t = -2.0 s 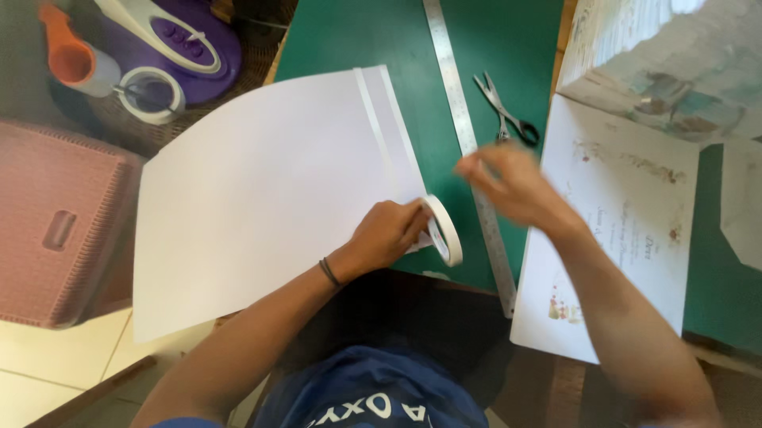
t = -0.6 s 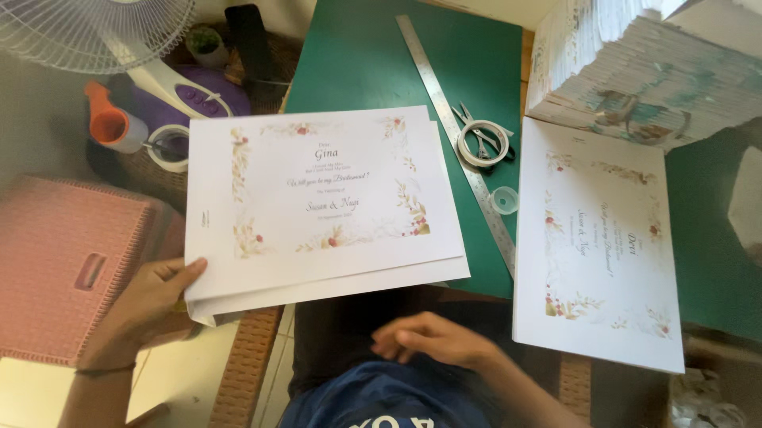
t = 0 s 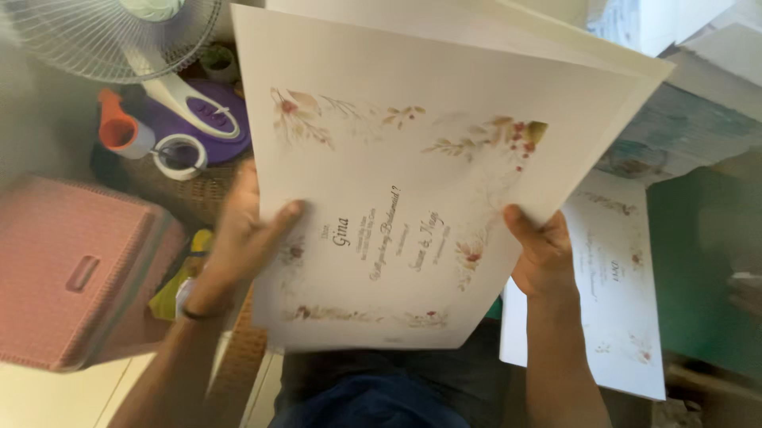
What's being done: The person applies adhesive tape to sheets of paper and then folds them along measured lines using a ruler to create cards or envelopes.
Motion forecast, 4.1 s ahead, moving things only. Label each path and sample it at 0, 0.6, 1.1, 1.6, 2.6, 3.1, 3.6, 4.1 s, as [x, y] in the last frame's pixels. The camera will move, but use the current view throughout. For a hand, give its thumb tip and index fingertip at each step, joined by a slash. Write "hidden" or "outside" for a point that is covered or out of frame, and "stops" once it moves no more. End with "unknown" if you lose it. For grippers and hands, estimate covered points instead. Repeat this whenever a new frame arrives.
floral printed paper sheets reading Gina: [399, 196] [449, 255] [456, 270] [465, 267] [382, 246] [383, 248] [395, 244] [390, 241]
left hand: [301, 203]/[283, 156] [364, 206]/[322, 175] [359, 205]/[324, 183] [285, 171]/[306, 182] [325, 125]/[321, 134] [347, 140]/[347, 138] [335, 161]/[322, 137] [325, 162]/[313, 139]
right hand: [513, 209]/[509, 178] [668, 258]/[661, 232] [680, 255]/[665, 215] [725, 273]/[667, 264] [373, 125]/[371, 127] [359, 150]/[356, 141] [429, 148]/[435, 149] [329, 150]/[320, 133]

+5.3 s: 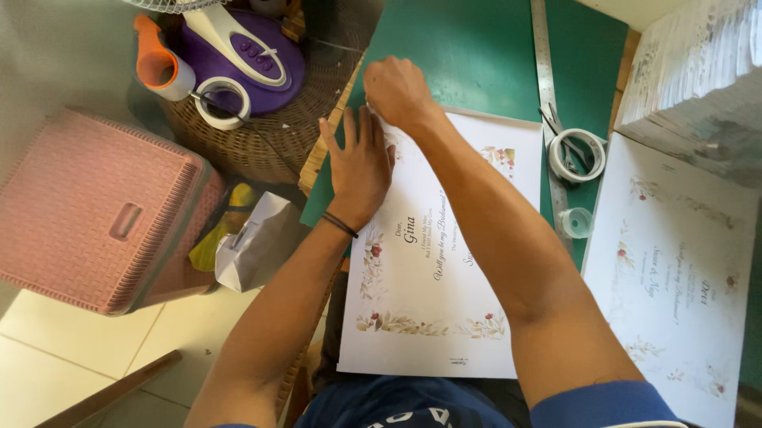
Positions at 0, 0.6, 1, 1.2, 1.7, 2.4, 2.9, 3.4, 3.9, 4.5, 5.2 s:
floral printed paper sheets reading Gina: [441, 238] [438, 241] [435, 242] [435, 241] [441, 238] [439, 244] [442, 237] [462, 156] [418, 241] [441, 249] [437, 240]
left hand: [392, 148]/[372, 115] [388, 150]/[368, 119] [388, 150]/[368, 131] [389, 148]/[371, 121] [391, 146]/[371, 118] [400, 141]/[388, 113] [394, 142]/[373, 106] [375, 141]/[361, 110] [362, 143]/[361, 132] [382, 138]/[374, 105] [385, 140]/[375, 107]
right hand: [376, 92]/[380, 91] [698, 310]/[703, 304] outside [666, 205]/[672, 193] [511, 122]/[507, 119] [453, 130]/[448, 119] [484, 146]/[505, 147] [483, 88]/[479, 74] [471, 313]/[444, 285] [430, 121]/[425, 120] [455, 134]/[462, 132]

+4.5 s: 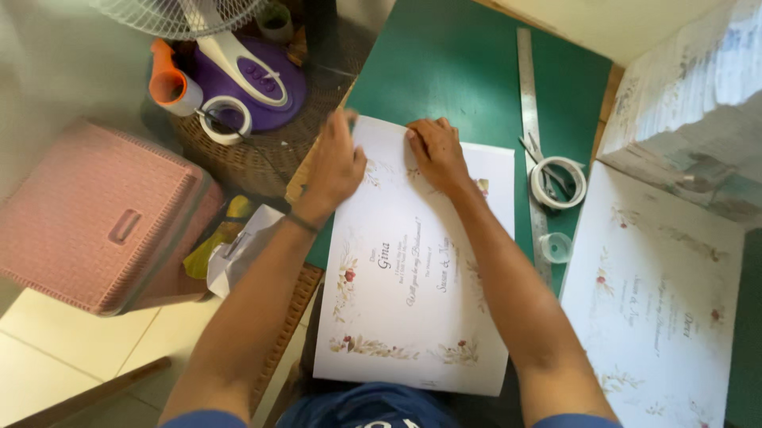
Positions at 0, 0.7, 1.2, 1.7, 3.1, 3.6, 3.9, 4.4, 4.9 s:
left hand: [364, 148]/[357, 118] [368, 151]/[359, 120] [347, 164]/[337, 138] [364, 169]/[343, 136] [364, 170]/[349, 146] [365, 165]/[343, 136] [369, 165]/[349, 137] [367, 168]/[350, 137] [361, 165]/[344, 143]
right hand: [411, 134]/[406, 133] [433, 147]/[440, 145] [399, 177]/[395, 161] [351, 113]/[352, 105] [367, 111]/[370, 108] unknown

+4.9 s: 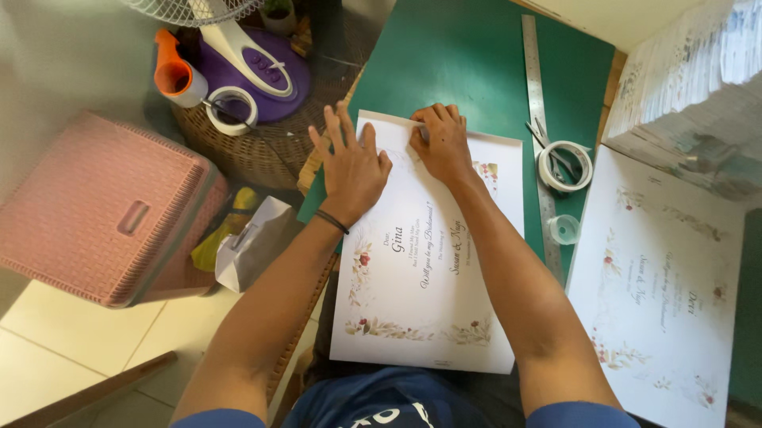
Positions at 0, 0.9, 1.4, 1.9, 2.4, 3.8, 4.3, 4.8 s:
floral printed paper sheets reading Gina: [431, 244] [428, 240] [429, 240] [435, 242] [425, 245] [434, 171] [431, 165] [431, 165]
long steel ruler: [539, 147] [539, 147] [539, 147] [539, 147] [539, 147] [489, 125] [513, 119] [530, 125]
left hand: [382, 153]/[365, 132] [383, 155]/[362, 135] [384, 154]/[365, 130] [382, 149]/[370, 118] [415, 344]/[438, 295] [451, 117]/[445, 78] unknown
right hand: [415, 134]/[414, 121] [496, 134]/[493, 131] [487, 146]/[488, 134] [483, 141]/[488, 148] [477, 316]/[492, 276] [442, 295]/[458, 265] [443, 286]/[467, 249] [449, 282]/[467, 253]

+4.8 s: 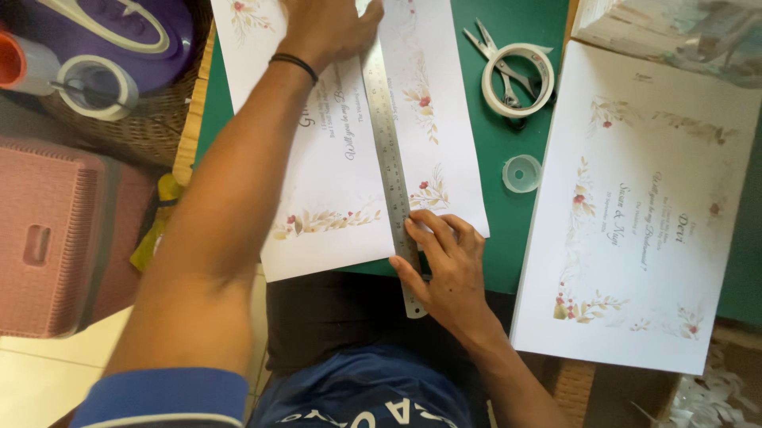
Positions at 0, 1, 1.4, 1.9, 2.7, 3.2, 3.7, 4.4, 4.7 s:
floral printed paper sheets reading Gina: [354, 117] [346, 111] [328, 106] [366, 98] [325, 103] [325, 115] [317, 102] [321, 103] [318, 134]
long steel ruler: [380, 105] [393, 111] [391, 101] [386, 137] [382, 95] [383, 118] [375, 115] [428, 110] [428, 110]
small clear round plastic cap: [522, 174] [522, 174] [522, 174] [522, 174] [522, 174] [432, 175] [460, 177] [504, 180] [504, 180]
right hand: [393, 262]/[410, 224] [455, 33]/[441, 23] [479, 135]/[423, 103] [429, 342]/[422, 273] [414, 259]/[423, 214] [443, 203]/[422, 185] unknown

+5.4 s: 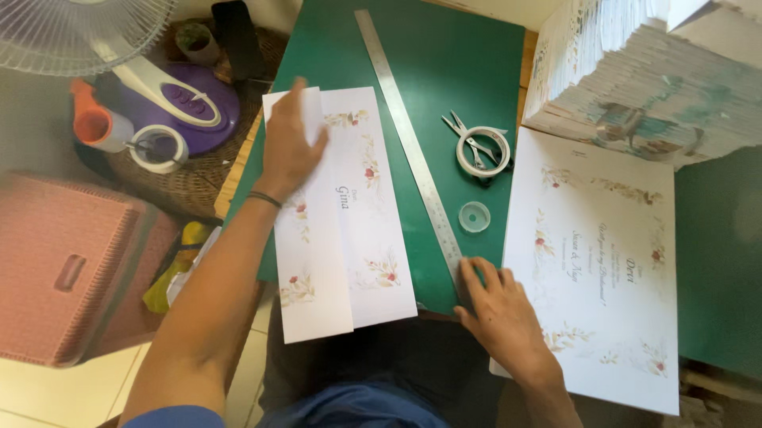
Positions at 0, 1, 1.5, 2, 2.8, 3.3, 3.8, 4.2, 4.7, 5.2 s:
floral printed paper sheets reading Gina: [336, 208] [343, 174] [343, 174] [343, 174] [348, 172] [354, 168] [355, 159] [351, 168] [348, 159] [354, 169]
long steel ruler: [416, 157] [383, 164] [386, 169] [385, 166] [398, 179] [401, 168] [409, 163] [403, 166] [397, 167] [396, 177]
small clear round plastic cap: [474, 216] [474, 216] [474, 216] [474, 216] [474, 216] [474, 216] [474, 216] [474, 216] [438, 234] [378, 53]
left hand: [327, 126]/[301, 89] [378, 105]/[360, 64] [380, 104]/[367, 72] unknown
right hand: [458, 309]/[460, 259] [399, 303]/[409, 266] [401, 299]/[416, 249] [402, 290]/[414, 252] [458, 205]/[422, 201] [434, 123]/[406, 121] [469, 306]/[456, 278] [430, 315]/[429, 261] [455, 247]/[439, 233] [377, 55]/[381, 55]

